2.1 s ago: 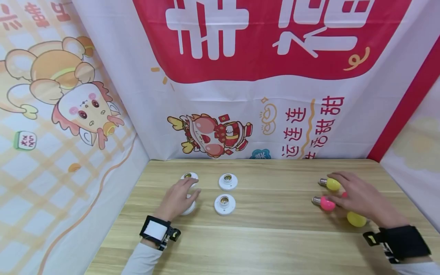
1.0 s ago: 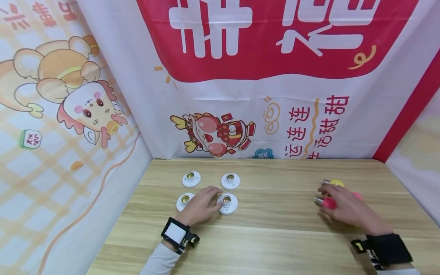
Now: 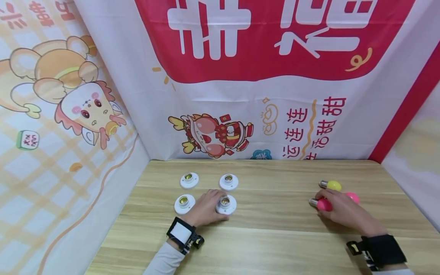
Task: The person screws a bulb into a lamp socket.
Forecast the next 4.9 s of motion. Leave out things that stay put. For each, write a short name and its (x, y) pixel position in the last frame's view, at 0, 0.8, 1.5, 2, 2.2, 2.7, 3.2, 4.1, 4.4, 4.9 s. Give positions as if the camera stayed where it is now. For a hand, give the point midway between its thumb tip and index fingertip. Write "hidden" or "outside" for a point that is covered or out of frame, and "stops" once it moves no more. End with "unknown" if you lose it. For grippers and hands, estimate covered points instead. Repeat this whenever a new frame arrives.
white lamp socket: (226, 205) (228, 205) (235, 208) (243, 211) (246, 212) (252, 216) (256, 219) (260, 224) stops
pink light bulb: (322, 205) (317, 201) (303, 198) (295, 199) (291, 199) (283, 202) (275, 207) (268, 214) stops
left hand: (225, 205) (226, 205) (234, 209) (241, 213) (244, 214) (250, 217) (254, 220) (260, 222) stops
right hand: (312, 206) (305, 201) (294, 199) (286, 199) (282, 200) (275, 204) (267, 208) (260, 215) stops

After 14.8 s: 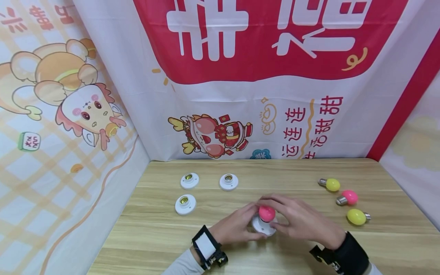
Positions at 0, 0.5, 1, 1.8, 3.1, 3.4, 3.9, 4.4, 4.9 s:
white lamp socket: (264, 225) (264, 225) (264, 224) (262, 222) (271, 216) (277, 214) (282, 214) (284, 211) (285, 210)
pink light bulb: (267, 213) (267, 214) (267, 213) (267, 211) (273, 206) (279, 204) (284, 203) (288, 201) (289, 201)
left hand: (264, 221) (263, 221) (263, 221) (262, 219) (266, 214) (272, 211) (276, 212) (277, 210) (278, 208)
right hand: (261, 214) (260, 215) (261, 214) (261, 213) (266, 207) (272, 205) (278, 204) (281, 202) (282, 202)

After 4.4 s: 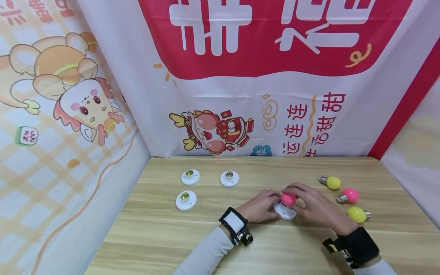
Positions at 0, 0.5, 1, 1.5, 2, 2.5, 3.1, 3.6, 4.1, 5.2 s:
left hand: (278, 207) (279, 205) (277, 206) (268, 201) (251, 186) (237, 176) (231, 175) (231, 178) (231, 179) (231, 181)
right hand: (282, 200) (283, 199) (283, 198) (289, 197) (298, 199) (309, 199) (329, 205) (340, 211) (343, 214) (342, 213)

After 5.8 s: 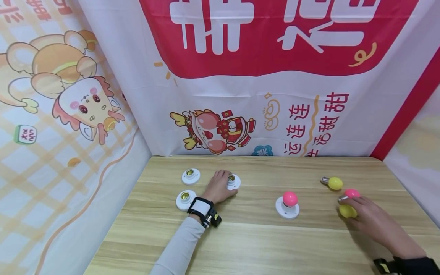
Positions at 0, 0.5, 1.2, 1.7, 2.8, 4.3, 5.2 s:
white lamp socket: (233, 182) (232, 183) (235, 186) (236, 189) (245, 195) (256, 199) (263, 202)
yellow light bulb: (349, 211) (343, 205) (338, 200) (332, 197) (319, 191) (307, 187) (301, 188)
left hand: (231, 181) (231, 182) (233, 186) (235, 188) (244, 194) (255, 199) (262, 201)
right hand: (338, 212) (334, 206) (326, 201) (322, 199) (309, 193) (298, 189) (293, 190)

